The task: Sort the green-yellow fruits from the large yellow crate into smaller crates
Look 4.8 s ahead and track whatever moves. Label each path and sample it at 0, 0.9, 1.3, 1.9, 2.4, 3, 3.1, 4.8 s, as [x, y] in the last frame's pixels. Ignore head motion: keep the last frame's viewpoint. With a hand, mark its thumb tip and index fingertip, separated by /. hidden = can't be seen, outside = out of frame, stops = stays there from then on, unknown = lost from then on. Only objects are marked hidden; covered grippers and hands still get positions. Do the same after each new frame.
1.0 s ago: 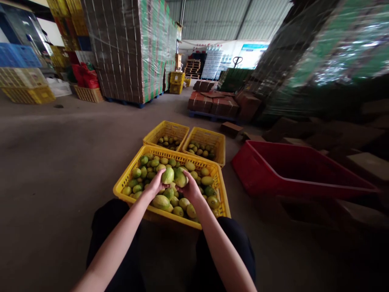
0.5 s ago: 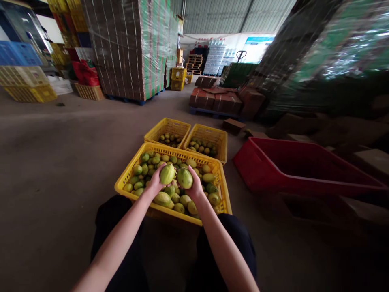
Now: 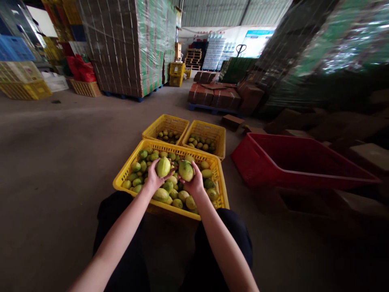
green round fruit: [186, 170] [200, 183] [183, 245] hidden hidden hidden hidden hidden
left hand: [161, 157]/[169, 158] [167, 175]/[164, 173] [152, 178]/[152, 178] [152, 187]/[149, 189] [141, 203]/[139, 198] [131, 201]/[131, 195] [131, 200]/[131, 195] unknown
right hand: [189, 160]/[182, 161] [197, 171]/[195, 174] [189, 196]/[182, 190] [199, 176]/[199, 178] [180, 253]/[176, 233] [152, 193]/[161, 189] [153, 192]/[160, 190] [208, 161]/[203, 163]

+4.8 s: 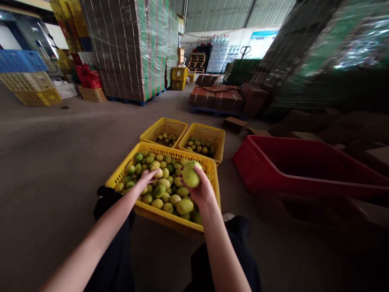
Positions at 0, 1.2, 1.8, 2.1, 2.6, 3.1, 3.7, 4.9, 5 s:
large bumpy green fruit: [191, 174] [163, 179] [164, 180] [166, 184] [168, 182] [170, 181] [163, 178] [156, 181] [157, 179]
right hand: [192, 164]/[189, 165] [151, 187]/[159, 169] [153, 184]/[161, 168] [164, 172]/[167, 176] [167, 171]/[165, 174] [172, 175]/[167, 175] [159, 177]/[163, 173] [153, 182]/[159, 175] [154, 180]/[159, 174]

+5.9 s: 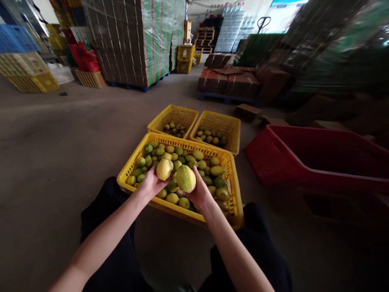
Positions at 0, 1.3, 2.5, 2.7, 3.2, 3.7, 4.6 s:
small yellow fruit: [164, 170] [168, 171] [164, 174] [162, 175] [163, 182] [159, 172] [170, 178]
large bumpy green fruit: [186, 178] [186, 171] [188, 177] [187, 176] [187, 186] [187, 177] [193, 183]
left hand: [160, 164]/[167, 161] [173, 183]/[169, 163] [164, 164]/[170, 167] [163, 163]/[168, 168] [166, 167]/[168, 177] [157, 163]/[165, 162] [167, 171]/[175, 173]
right hand: [189, 166]/[180, 171] [177, 180]/[193, 164] [191, 163]/[184, 165] [191, 164]/[187, 165] [188, 167]/[184, 175] [188, 167]/[183, 171] [196, 174]/[189, 175]

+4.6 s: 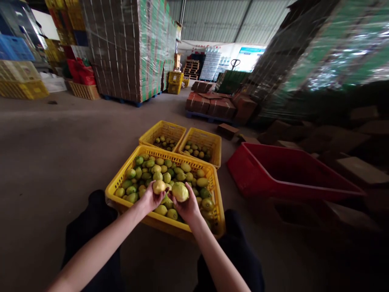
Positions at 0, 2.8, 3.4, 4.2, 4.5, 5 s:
large bumpy green fruit: [180, 192] [210, 145] hidden hidden hidden hidden
large green oval fruit: hidden hidden hidden [184, 176] [190, 188] [203, 187]
left hand: [156, 181]/[164, 182] [136, 192]/[131, 192] [129, 194]/[129, 191] [145, 199]/[145, 196] [155, 176]/[158, 170] [161, 169]/[158, 169]
right hand: [183, 184]/[177, 185] [202, 162]/[203, 161] [155, 179]/[158, 172] [179, 175]/[183, 170] [190, 178]/[190, 179] [204, 177]/[199, 180]

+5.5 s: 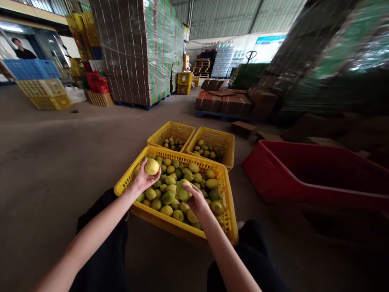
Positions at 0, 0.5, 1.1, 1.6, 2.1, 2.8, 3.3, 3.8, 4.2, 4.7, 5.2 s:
large green oval fruit: [184, 191] [184, 186] [181, 189] [180, 189] [179, 192] [217, 200] [230, 213] [251, 234] [189, 183] [185, 184] [179, 190]
yellow oval fruit: [152, 167] [167, 184] [164, 182] [164, 185] [164, 190] [162, 181] [155, 179] [156, 179] [163, 177] [167, 182] [164, 185]
left hand: [148, 157]/[156, 163] [175, 198]/[172, 179] [172, 197]/[169, 177] [169, 178]/[166, 177] [164, 178]/[172, 187] [164, 170]/[164, 173] [156, 167]/[158, 170] [158, 168]/[159, 169] [168, 187]/[164, 169] [172, 190]/[169, 175] [161, 176]/[168, 181]
right hand: [183, 183]/[180, 183] [173, 195]/[182, 178] [170, 198]/[178, 180] [174, 188]/[179, 180] [175, 183]/[178, 185] [195, 204]/[208, 178] unknown

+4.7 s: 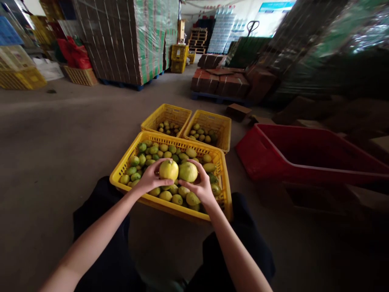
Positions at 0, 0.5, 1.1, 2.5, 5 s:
large green oval fruit: [188, 172] [180, 178] [177, 175] [157, 175] hidden
yellow oval fruit: [168, 170] [164, 173] [165, 182] [173, 180] [183, 180]
left hand: [174, 179]/[170, 163] [161, 164]/[168, 169] [162, 169]/[168, 168] [154, 162]/[161, 170] unknown
right hand: [180, 178]/[186, 163] [183, 166]/[176, 174] [168, 176]/[169, 168] [166, 185]/[173, 170] [183, 172]/[180, 169]

